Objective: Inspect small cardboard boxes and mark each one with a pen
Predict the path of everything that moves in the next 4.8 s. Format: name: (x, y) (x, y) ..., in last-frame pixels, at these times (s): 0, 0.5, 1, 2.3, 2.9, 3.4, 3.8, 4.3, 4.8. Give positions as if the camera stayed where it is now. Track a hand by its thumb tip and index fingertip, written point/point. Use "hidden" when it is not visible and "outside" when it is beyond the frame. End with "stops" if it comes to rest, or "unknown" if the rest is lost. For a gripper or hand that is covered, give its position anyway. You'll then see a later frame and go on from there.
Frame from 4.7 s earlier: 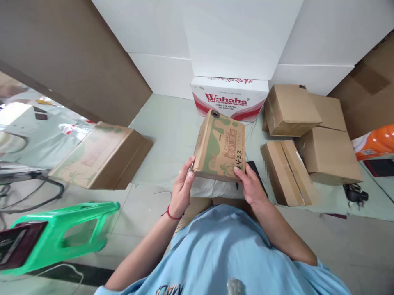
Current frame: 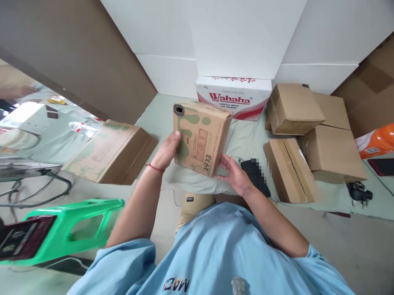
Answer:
green-printed cardboard box marked 2422: (201, 138) (204, 162) (209, 163) (214, 165) stops
white and black marker pen: hidden (240, 170) (249, 169) (201, 128) (205, 127) (201, 128) (205, 125) (205, 127) (241, 154)
left hand: (183, 129)/(187, 133) (192, 168)/(186, 168) (196, 174)/(195, 162) (218, 177)/(215, 157) stops
right hand: (230, 155)/(220, 154) (240, 176)/(244, 177) (247, 173)/(249, 175) (196, 130)/(197, 132) (203, 133)/(202, 135) (197, 131)/(198, 132) (203, 129)/(203, 132) (198, 130)/(201, 132) (248, 156)/(243, 149)

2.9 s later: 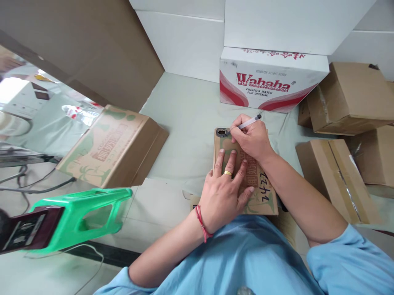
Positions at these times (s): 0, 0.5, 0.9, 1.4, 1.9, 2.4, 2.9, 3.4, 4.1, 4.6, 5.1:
green-printed cardboard box marked 2422: (245, 172) (245, 172) (245, 172) (246, 174) (249, 172) (250, 171) (251, 174) (262, 148) (251, 173) (241, 168) (216, 153)
white and black marker pen: (246, 124) (239, 125) (247, 122) (251, 125) (273, 157) (271, 154) stops
black smartphone: (281, 204) (281, 204) (281, 204) (281, 204) (281, 204) (292, 183) (307, 184) (245, 166) (328, 171) (284, 182) (290, 190)
left hand: (252, 187)/(245, 161) (251, 187)/(245, 161) (252, 187)/(245, 161) (251, 188)/(246, 161) (250, 186)/(246, 160) (249, 185)/(245, 160) (251, 186)/(246, 161) (249, 193)/(246, 167) (249, 185)/(245, 161) (224, 177)/(214, 158) (197, 179)/(194, 178)
right hand: (233, 129)/(233, 133) (226, 127)/(226, 128) (234, 124)/(234, 128) (231, 126)/(233, 129) (277, 157)/(271, 148) (273, 190)/(293, 186) (284, 184)/(301, 175) (224, 169)/(248, 145) (295, 173)/(322, 166) (276, 190)/(289, 180) (241, 171)/(239, 150)

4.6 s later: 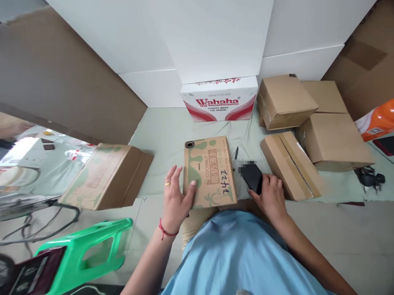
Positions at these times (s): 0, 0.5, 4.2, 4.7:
green-printed cardboard box marked 2422: (209, 172) (187, 164) (142, 116) (142, 116)
narrow taped brown cardboard box: (292, 166) (292, 166) (295, 159) (217, 175)
left hand: (192, 181)/(184, 168) (171, 188)/(173, 189) (224, 196)/(227, 193) (211, 195)/(203, 176)
right hand: (250, 186)/(260, 175) (205, 174)/(207, 158) (309, 192)/(314, 173) (231, 192)/(221, 193)

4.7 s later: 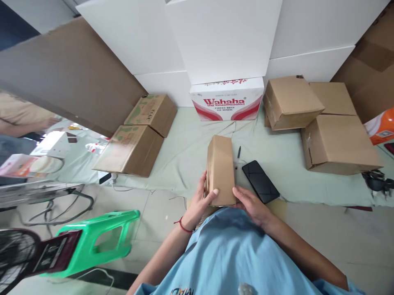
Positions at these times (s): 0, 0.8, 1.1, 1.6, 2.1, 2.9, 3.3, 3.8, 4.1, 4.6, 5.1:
narrow taped brown cardboard box: (220, 170) (224, 170) (221, 168) (216, 171) (214, 170) (215, 165) (210, 171) (208, 167) (210, 160) (218, 159) (217, 173)
black smartphone: (260, 181) (260, 181) (260, 181) (260, 181) (260, 181) (260, 181) (260, 181) (260, 181) (257, 178) (260, 178) (274, 172)
left hand: (215, 188)/(208, 171) (196, 187)/(206, 184) (215, 194)/(212, 179) (208, 187)/(205, 169) (203, 173)/(205, 164) (195, 164)/(210, 164) (189, 172)/(211, 168) (186, 165)/(201, 164) (196, 167)/(203, 160) (220, 189)/(195, 160) (210, 186)/(213, 173)
right hand: (233, 187)/(224, 188) (248, 194)/(242, 173) (250, 186)/(247, 168) (251, 194)/(252, 171) (240, 211)/(249, 174) (254, 200)/(256, 175) (264, 195)/(260, 179) (265, 193)/(259, 185) (257, 189)/(268, 172) (264, 190)/(274, 173) (257, 166)/(250, 160)

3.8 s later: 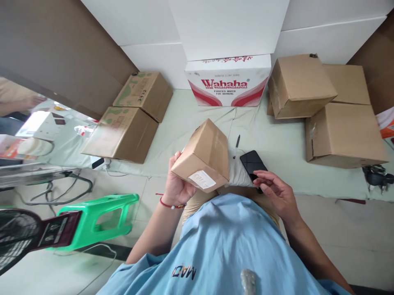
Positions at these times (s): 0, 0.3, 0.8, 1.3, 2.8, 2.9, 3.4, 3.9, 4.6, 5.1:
narrow taped brown cardboard box: (203, 156) (205, 149) (214, 147) (213, 162) (217, 157) (217, 157) (217, 158) (217, 158) (219, 159) (225, 153)
white and black marker pen: (236, 146) (236, 146) (236, 146) (236, 146) (223, 129) (224, 129) (225, 130) (228, 134) (260, 145) (250, 160)
black smartphone: (254, 167) (255, 169) (258, 168) (272, 163) stops
left hand: (179, 153)/(196, 152) (190, 155)/(199, 148) (216, 179)/(190, 148) (205, 176)/(209, 162) (232, 168)/(227, 145) (232, 168)/(227, 145) (231, 168)/(227, 147) (231, 167)/(227, 147) (228, 164)/(228, 147) (241, 187)/(236, 157)
right hand: (261, 184)/(256, 176) (254, 180)/(266, 163) (260, 180)/(272, 164) (255, 157)/(248, 150) (218, 128)/(217, 130) (218, 129)/(216, 131) (219, 127)/(219, 129) (221, 132)/(219, 136) (250, 142)/(257, 152) (272, 175)/(289, 164)

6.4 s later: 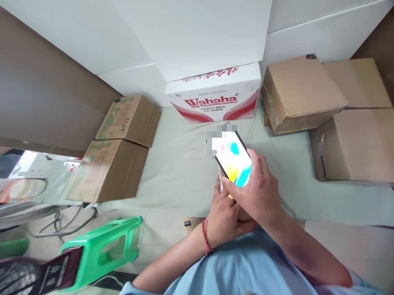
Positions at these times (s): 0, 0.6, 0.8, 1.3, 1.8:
narrow taped brown cardboard box: (228, 187) (216, 168) (181, 156) (158, 139) (152, 139)
black smartphone: (233, 157) (281, 174) (292, 182) (292, 182) (292, 191)
left hand: (254, 217)/(255, 197) (211, 200)/(198, 175) (165, 181)/(161, 174) (163, 152)/(152, 144) (192, 156)/(184, 149)
right hand: (226, 174)/(245, 149) (274, 182)/(294, 169) (282, 186)/(304, 177) (281, 183)/(303, 174) (318, 106)/(302, 120)

